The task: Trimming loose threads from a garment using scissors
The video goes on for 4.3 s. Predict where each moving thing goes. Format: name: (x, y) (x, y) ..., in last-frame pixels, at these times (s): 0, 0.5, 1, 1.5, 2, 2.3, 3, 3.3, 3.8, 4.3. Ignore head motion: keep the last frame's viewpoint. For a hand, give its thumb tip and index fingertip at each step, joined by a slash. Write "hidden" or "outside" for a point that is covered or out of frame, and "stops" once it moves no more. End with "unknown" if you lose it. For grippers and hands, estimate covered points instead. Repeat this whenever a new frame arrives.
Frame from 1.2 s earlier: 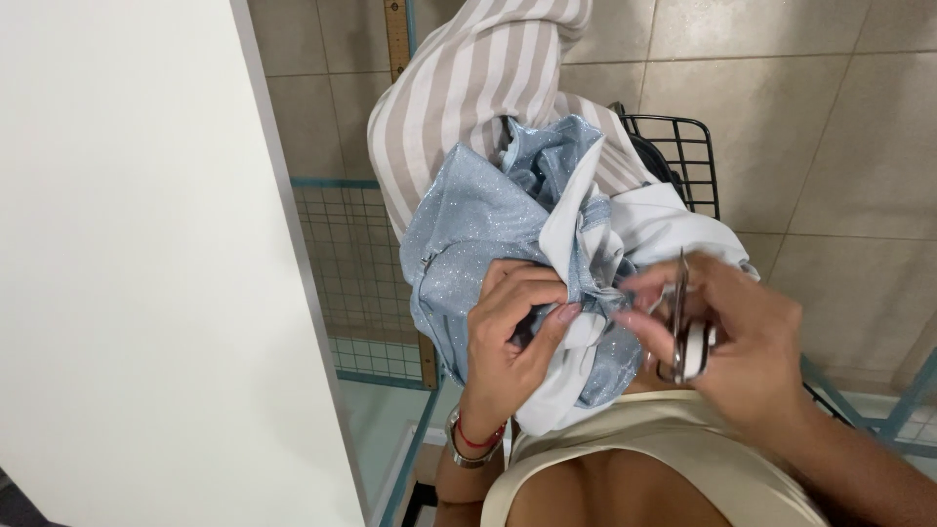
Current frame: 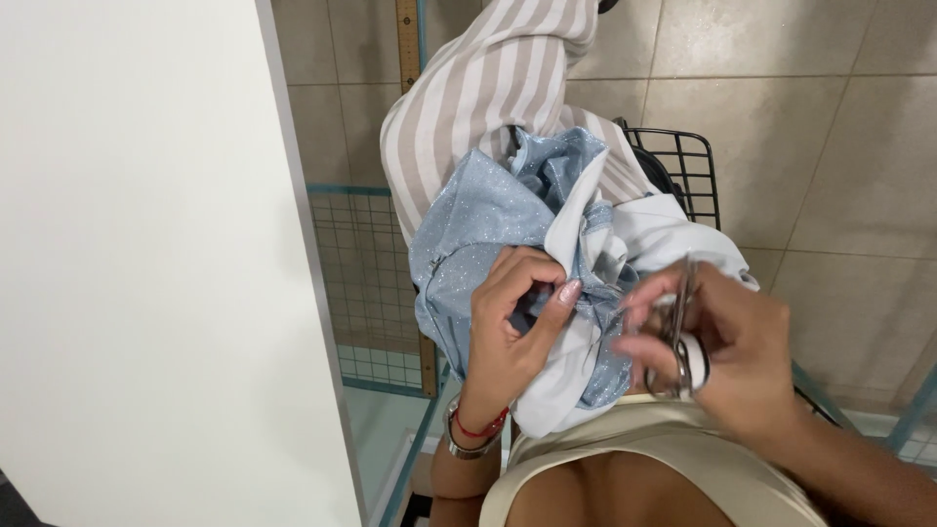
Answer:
metal scissors: (684, 337) (622, 365) (618, 362) (617, 361) (615, 362) (615, 362) (616, 360) (616, 357) (637, 297) (648, 310)
right hand: (612, 346)/(630, 314) (577, 380)/(576, 349) (572, 375)/(594, 364) (567, 380)/(598, 370) (569, 379)/(595, 368) (569, 377)/(598, 371) (570, 376)/(597, 368) (569, 374)/(601, 370) (594, 279)/(598, 276) (605, 287)/(604, 283)

